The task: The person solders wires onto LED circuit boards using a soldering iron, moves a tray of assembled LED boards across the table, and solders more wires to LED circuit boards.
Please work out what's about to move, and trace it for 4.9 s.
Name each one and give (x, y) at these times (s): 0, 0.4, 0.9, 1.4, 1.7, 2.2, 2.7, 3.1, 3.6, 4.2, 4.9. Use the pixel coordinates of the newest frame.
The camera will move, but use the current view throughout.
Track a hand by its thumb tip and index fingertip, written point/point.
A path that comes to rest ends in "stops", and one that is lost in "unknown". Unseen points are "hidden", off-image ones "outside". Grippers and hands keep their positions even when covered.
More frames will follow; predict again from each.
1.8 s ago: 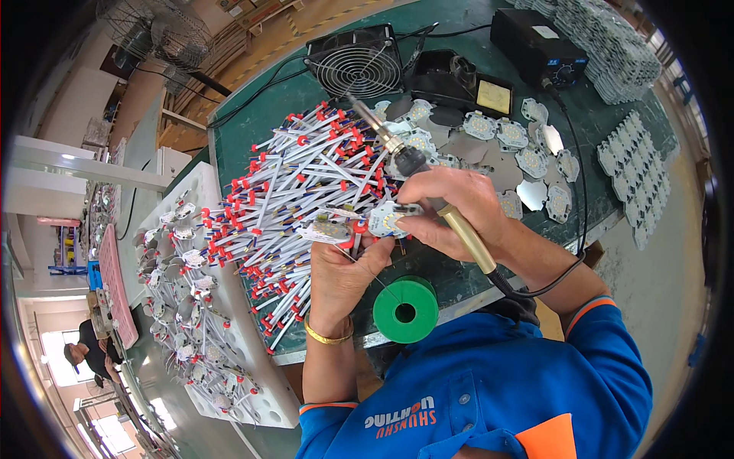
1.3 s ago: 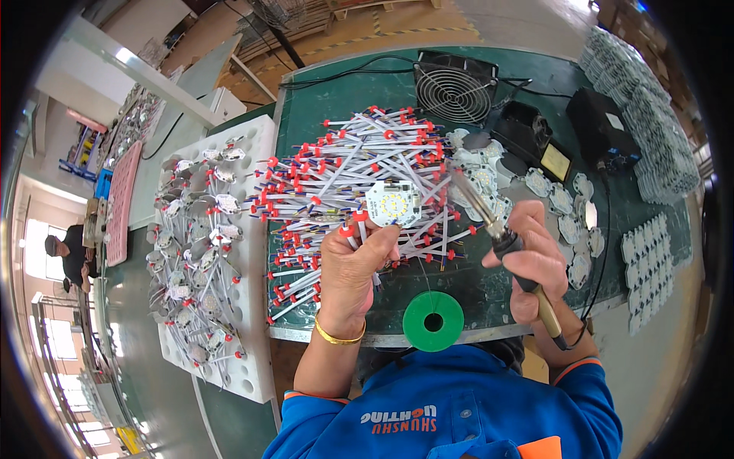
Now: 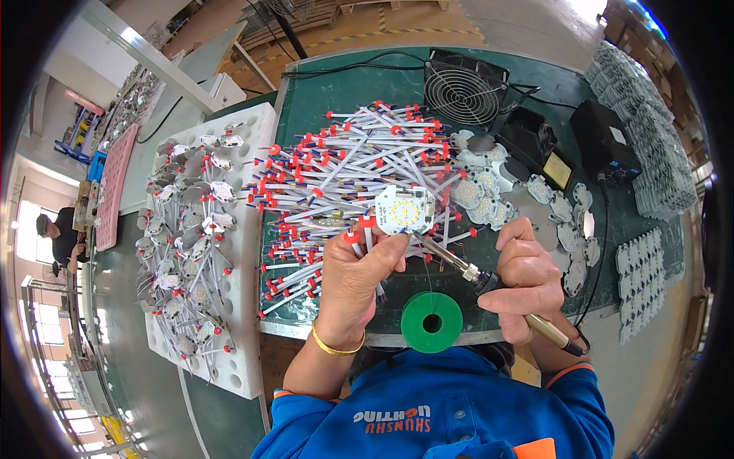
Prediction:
soldering iron: (500, 293) (495, 295) (514, 291) (514, 218) (492, 225) (515, 230) (516, 226) (512, 233) (507, 237) (489, 242) (533, 291)
bunch of wired LED boards: (358, 228) (359, 227) (364, 219) (402, 228) (406, 219) (423, 219) (428, 215) (424, 215) (408, 228) (405, 227) (392, 228)
white LED circuit board: (405, 211) (407, 209) (409, 205) (456, 235) (461, 230) (480, 229) (481, 224) (478, 227) (460, 241) (458, 244) (447, 248)
left hand: (399, 236)/(393, 248) (402, 235)/(398, 243) (402, 231)/(400, 237) (440, 254)/(433, 264) (445, 244)/(443, 228) (447, 241)/(453, 228) (455, 235)/(464, 233) (447, 229)/(459, 230) (432, 242)/(438, 237) (435, 246)/(439, 235) (422, 248)/(424, 241)
right hand: (496, 296)/(485, 305) (494, 305)/(478, 306) (513, 300)/(498, 302) (487, 240)/(500, 215) (473, 236)/(484, 229) (482, 232)/(504, 236) (482, 232)/(508, 233) (472, 241)/(503, 237) (463, 249)/(493, 240) (462, 248)/(479, 248) (546, 334)/(521, 297)

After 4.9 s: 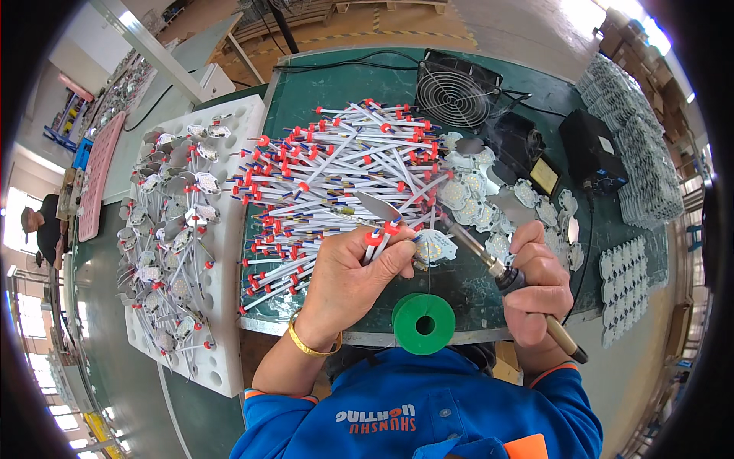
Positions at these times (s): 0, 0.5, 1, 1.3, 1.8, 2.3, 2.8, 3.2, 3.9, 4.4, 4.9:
soldering iron: (521, 291) (513, 298) (512, 298) (504, 290) (483, 237) (482, 234) (493, 225) (492, 193) (475, 193) (476, 190) (518, 197)
bunch of wired LED boards: (378, 225) (381, 229) (383, 228) (380, 222) (392, 223) (389, 225) (415, 235) (351, 211) (442, 168) (371, 164) (411, 213)
white LED circuit board: (434, 247) (438, 252) (439, 251) (436, 245) (447, 249) (451, 260) (453, 252) hidden hidden hidden hidden
left hand: (409, 246)/(410, 239) (413, 252)/(416, 241) (413, 251)/(417, 240) (411, 245)/(415, 239) (420, 240)/(429, 237) (427, 247)/(431, 243) (423, 229)/(429, 262) (384, 213)/(398, 221) (441, 186)/(434, 183) (406, 173)/(413, 155) (439, 229)/(446, 229)
right hand: (534, 334)/(509, 297) (521, 316)/(504, 311) (510, 306)/(497, 308) (504, 297)/(492, 299) (461, 256)/(473, 241) (463, 251)/(474, 242) (470, 235)/(486, 223) (475, 206)/(483, 188) (457, 219)/(467, 190) (460, 215)/(469, 189) (474, 210)/(503, 195)

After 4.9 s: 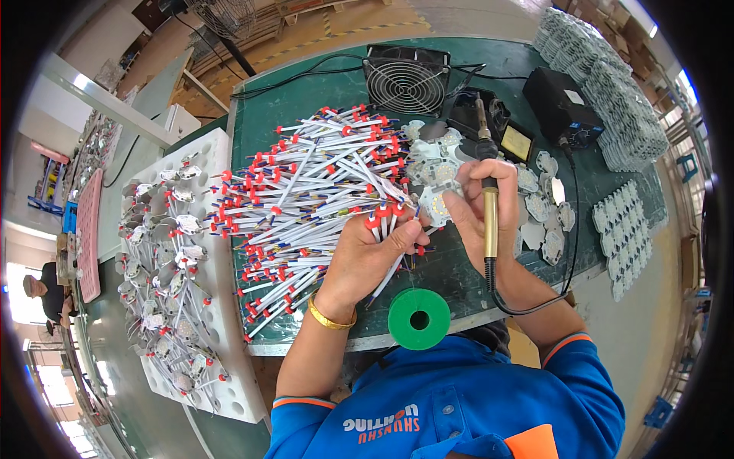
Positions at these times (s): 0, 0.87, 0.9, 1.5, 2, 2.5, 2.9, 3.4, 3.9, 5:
soldering iron: (489, 172) (480, 193) (486, 188) (477, 196) (487, 189) (467, 202) (464, 209) (460, 212) (487, 207) (497, 289)
bunch of wired LED boards: (384, 212) (367, 212) (370, 213) (381, 219) (375, 214) (371, 218) (362, 223) (360, 223) (338, 218) (338, 244)
white LED circuit board: (439, 204) (437, 226) (442, 220) (441, 206) (454, 193) (432, 211) (428, 216) (425, 218) (396, 206) (396, 216)
left hand: (415, 222)/(423, 220) (394, 221)/(404, 212) (397, 224)/(405, 213) (411, 236)/(420, 228) (409, 226)/(413, 213) (411, 236)/(412, 228) (415, 239)/(406, 225) (413, 241)/(404, 231) (390, 230)/(380, 231) (390, 247)/(383, 245)
right hand: (447, 196)/(473, 174) (442, 220)/(457, 201) (448, 213)/(466, 195) (445, 217)/(465, 195) (455, 208)/(472, 190) (439, 227)/(455, 198) (439, 227)/(453, 203) (436, 231)/(449, 208) (446, 240)/(460, 211) (503, 316)/(485, 301)

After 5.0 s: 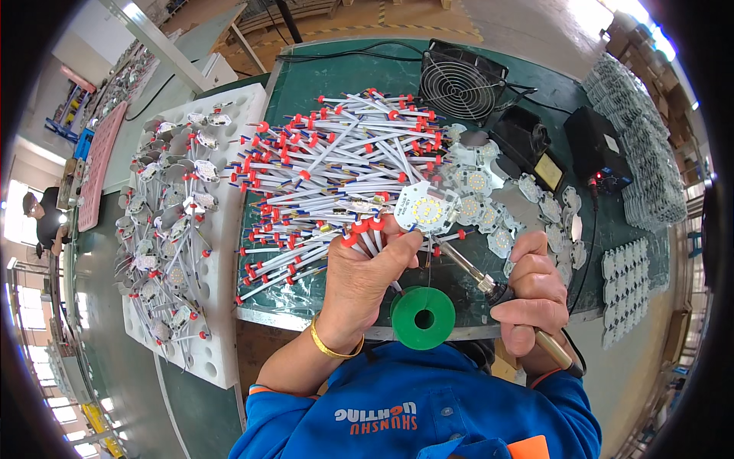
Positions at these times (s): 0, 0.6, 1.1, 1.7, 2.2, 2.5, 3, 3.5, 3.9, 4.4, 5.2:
soldering iron: (510, 304) (508, 303) (491, 317) (524, 268) (495, 224) (497, 234) (495, 237) (523, 276) (521, 304) (512, 304) (497, 240)
bunch of wired LED boards: (361, 224) (362, 225) (362, 223) (386, 215) (411, 205) (409, 213) (408, 221) (374, 226) (383, 224) (383, 224) (406, 219)
white LED circuit board: (427, 210) (429, 213) (431, 209) (452, 212) (462, 236) (460, 237) (458, 242) (433, 250) (445, 252) (445, 251) (458, 248)
left hand: (413, 238)/(406, 235) (413, 238)/(407, 246) (417, 237)/(412, 241) (433, 233)/(426, 240) (440, 230)/(443, 220) (440, 239)/(444, 232) (432, 239)/(440, 236) (405, 250)/(411, 241) (418, 249)/(426, 243) (418, 248)/(424, 243) (433, 236)/(438, 235)
right hand: (511, 332)/(496, 314) (503, 321)/(492, 314) (483, 319)/(470, 320) (524, 303)/(512, 266) (473, 232)/(486, 227) (470, 234)/(486, 234) (464, 241)/(482, 239) (523, 318)/(526, 276) (525, 320)/(518, 313) (507, 313)/(498, 319) (470, 257)/(482, 244)

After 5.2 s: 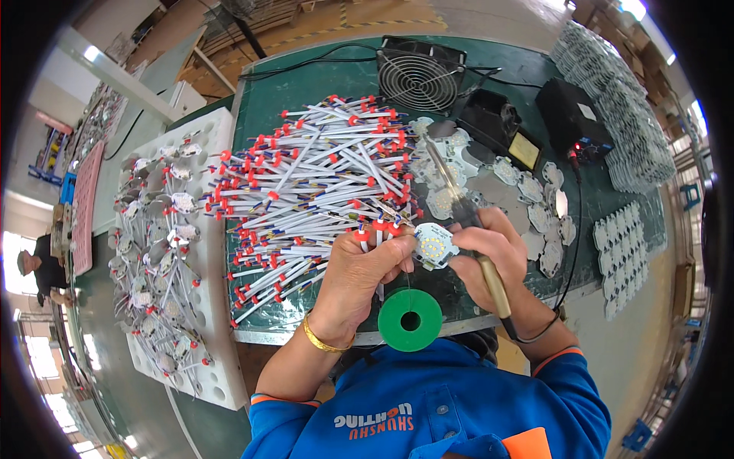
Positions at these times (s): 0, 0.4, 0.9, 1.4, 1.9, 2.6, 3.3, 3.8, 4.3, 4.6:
soldering iron: (474, 232) (473, 238) (491, 219) (507, 191) (499, 197) (508, 221) (458, 195) (469, 198) (484, 182) (476, 197)
bunch of wired LED boards: (378, 224) (387, 221) (390, 222) (136, 333) (138, 323) hidden hidden hidden hidden hidden
white LED circuit board: (435, 246) (445, 257) (268, 289) (152, 301) hidden hidden hidden hidden hidden hidden
white wire with red grommet: hidden hidden hidden hidden hidden hidden (409, 204) (378, 218) (382, 234) (396, 238)
left hand: (408, 237)/(414, 235) (418, 240)/(421, 239) (416, 228)/(422, 246) (150, 330)/(157, 323) (146, 340)/(139, 339) (256, 287)/(250, 268) (399, 216)/(403, 190) (374, 238)/(374, 175) (401, 218)/(403, 183) (416, 233)/(420, 213)
right hand: (449, 253)/(458, 239) (452, 251)/(464, 244) (472, 232)/(480, 222) (498, 209)/(501, 195) (487, 212)/(487, 197) (486, 229)/(487, 219) (447, 218)/(450, 194) (450, 212)/(458, 197) (450, 198)/(474, 175) (443, 214)/(465, 189)

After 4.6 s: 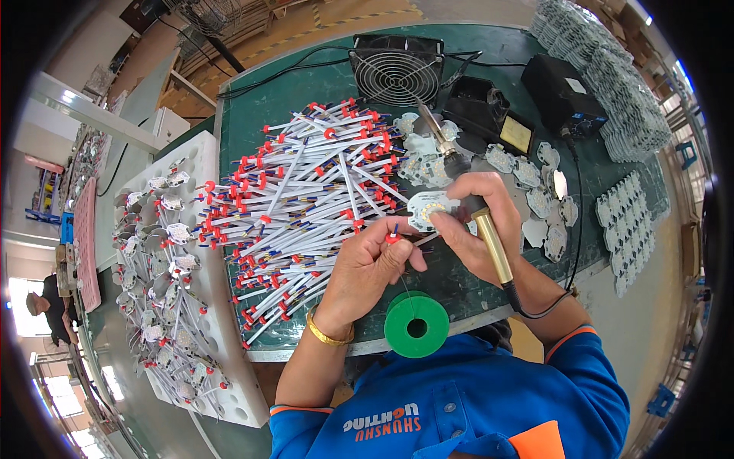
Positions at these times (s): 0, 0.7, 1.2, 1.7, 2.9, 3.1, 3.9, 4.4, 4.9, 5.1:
soldering iron: (469, 195) (466, 204) (467, 209) (466, 208) (458, 217) (458, 215) (512, 296) (497, 311) (489, 316) (489, 299)
white LED circuit board: (432, 210) (434, 218) (431, 220) (433, 218) (424, 236) (425, 234) (391, 229) (396, 235) (395, 234) (389, 230)
white wire with red grommet: (392, 244) (402, 244) (403, 246) (398, 242) (393, 257) (394, 256) (365, 264) (367, 277) (367, 275) (364, 271)
left hand: (411, 239)/(414, 215) (401, 235)/(417, 224) (408, 242)/(418, 233) (412, 242)/(411, 228) (415, 255)/(412, 248) (416, 254)/(414, 247) (383, 253)/(384, 250) (389, 268)/(388, 252) (389, 265)/(388, 251) (385, 258)/(385, 256)
right hand: (436, 216)/(456, 188) (445, 221)/(453, 205) (447, 222)/(453, 209) (446, 222)/(453, 207) (434, 242)/(443, 215) (435, 241)/(441, 213) (519, 343)/(500, 308) (508, 333)/(490, 325) (489, 331)/(476, 324) (496, 322)/(480, 311)

